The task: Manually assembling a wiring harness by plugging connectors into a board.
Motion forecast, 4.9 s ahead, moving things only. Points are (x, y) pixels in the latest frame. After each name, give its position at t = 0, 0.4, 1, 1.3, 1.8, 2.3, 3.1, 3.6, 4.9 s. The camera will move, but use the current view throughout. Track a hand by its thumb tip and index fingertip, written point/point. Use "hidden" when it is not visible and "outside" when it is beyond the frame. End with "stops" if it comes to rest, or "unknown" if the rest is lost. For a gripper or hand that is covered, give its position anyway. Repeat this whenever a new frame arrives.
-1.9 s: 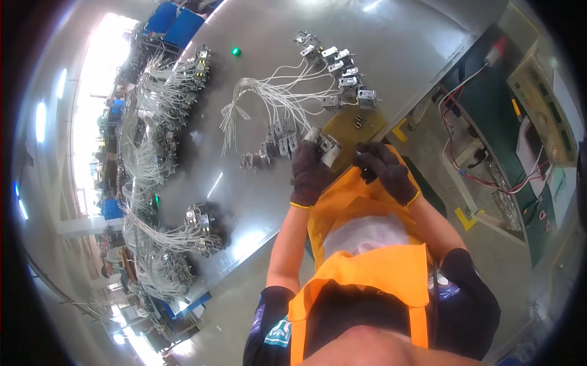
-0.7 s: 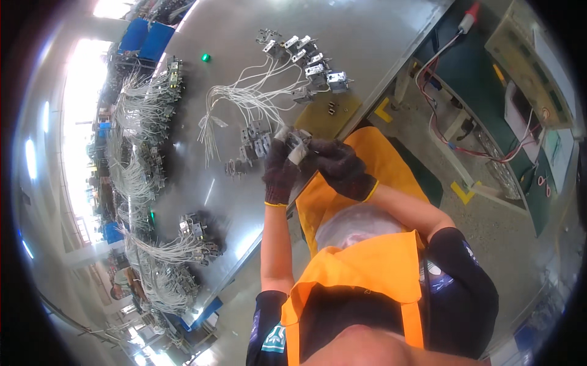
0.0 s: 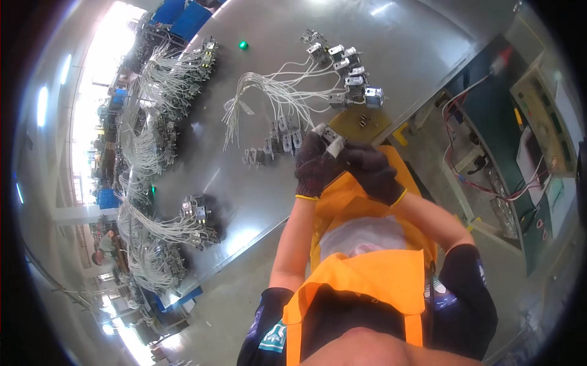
bundle of white wires with metal switch connectors: (301, 102) (297, 100) (295, 99) (295, 101) (297, 98) (297, 96) (295, 99) (294, 98) (288, 101)
small metal-tipped hand tool: hidden (351, 146) (353, 153) hidden hidden hidden (361, 159) (355, 156) (332, 171)
left hand: (339, 146)/(327, 128) (337, 152)/(323, 128) (344, 144)/(337, 125) (339, 140)/(331, 123) (343, 135)/(332, 121) (335, 151)/(317, 129) (342, 146)/(330, 127) (342, 137)/(332, 123) (286, 146)/(263, 125)
right hand: (347, 161)/(341, 151) (356, 150)/(347, 145) (347, 162)/(344, 157) (346, 161)/(342, 157) (352, 155)/(344, 154) (354, 146)/(348, 141) (368, 160)/(363, 155) (351, 161)/(346, 151) (347, 164)/(337, 163)

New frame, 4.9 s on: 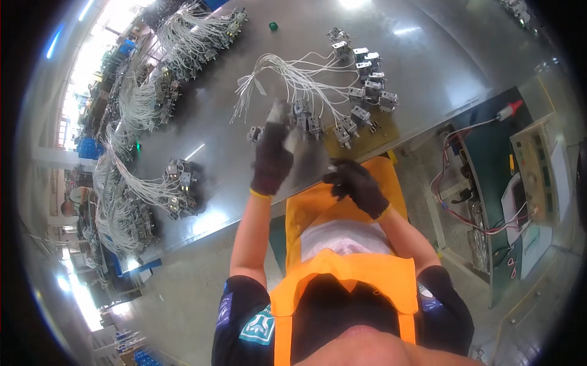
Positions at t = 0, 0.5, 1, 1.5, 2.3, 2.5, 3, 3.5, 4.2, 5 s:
bundle of white wires with metal switch connectors: (314, 90) (315, 90) (314, 90) (316, 93) (319, 95) (322, 98) (327, 107) (321, 112) stops
small metal-tipped hand tool: (332, 168) hidden hidden hidden hidden hidden (377, 122) (373, 153) (362, 158) (354, 157)
left hand: (299, 132)/(282, 105) (301, 130)/(320, 113) (309, 119)/(311, 97) (334, 124)/(323, 100) (338, 129)/(329, 109) (334, 156)/(332, 126) (332, 155)/(330, 126) (327, 150)/(322, 124) (338, 154)/(330, 128) (349, 153)/(337, 131)
right hand: (349, 165)/(339, 162) (340, 154)/(334, 145) (325, 154)/(325, 149) (339, 144)/(335, 137) (360, 110)/(355, 105) (381, 100)/(377, 97) (388, 117)/(379, 114) (387, 148)/(373, 148) (369, 161)/(361, 156) (358, 158)/(353, 158)

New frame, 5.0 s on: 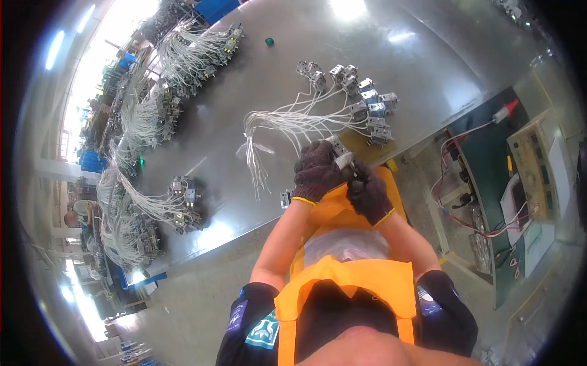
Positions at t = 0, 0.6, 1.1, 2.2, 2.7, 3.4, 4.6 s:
small metal-tipped hand tool: (353, 168) (357, 168) (361, 168) (352, 152) (365, 159) hidden (363, 168)
left hand: (348, 164)/(336, 143) (337, 161)/(330, 138) (338, 161)/(330, 139) (334, 159)/(325, 140) (339, 159)/(326, 137) (347, 153)/(334, 138) (343, 155)/(331, 135)
right hand: (357, 169)/(352, 169) (374, 133)/(370, 130) (366, 170)/(360, 163) (361, 160)/(357, 152) (372, 162)/(365, 158) (352, 172)/(347, 170) (369, 172)/(365, 164)

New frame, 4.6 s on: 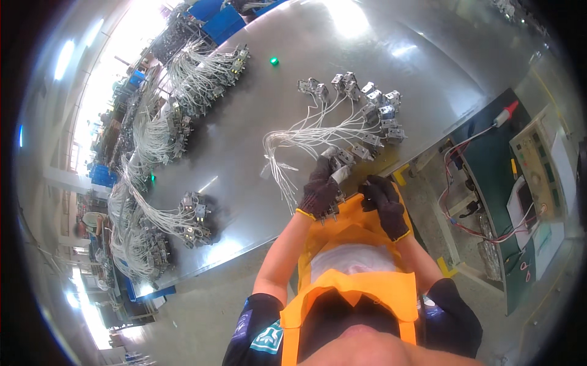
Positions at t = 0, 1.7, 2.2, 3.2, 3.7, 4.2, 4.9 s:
bundle of white wires with metal switch connectors: (330, 135) (335, 135) (332, 139) (336, 121) (334, 116) (336, 124) (333, 120)
small metal-tipped hand tool: (368, 183) (353, 176) (349, 187) (364, 183) hidden hidden (355, 187)
left hand: (347, 171)/(336, 152) (332, 169)/(326, 155) (353, 219)/(336, 191) (343, 178)/(332, 157) (352, 169)/(341, 154) (358, 180)/(335, 156) (351, 178)/(342, 159)
right hand: (374, 186)/(370, 179) (358, 187)/(353, 177) (357, 188)/(351, 182) (368, 188)/(364, 179) (358, 182)/(354, 175) (361, 192)/(358, 184) (361, 193)/(357, 186)

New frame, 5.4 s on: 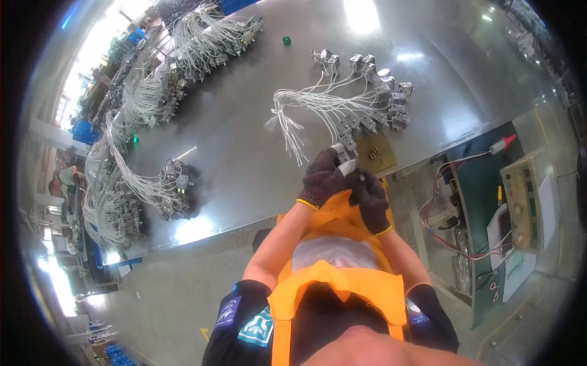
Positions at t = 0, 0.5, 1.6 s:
bundle of white wires with metal switch connectors: (339, 106) (348, 106) (354, 105)
small metal-tipped hand tool: (362, 178) (370, 165) hidden
left hand: (350, 166)/(344, 148) (352, 168)/(343, 144) (335, 160)/(341, 136)
right hand: (353, 185)/(349, 170) (370, 174)/(373, 166) (427, 189)/(432, 177)

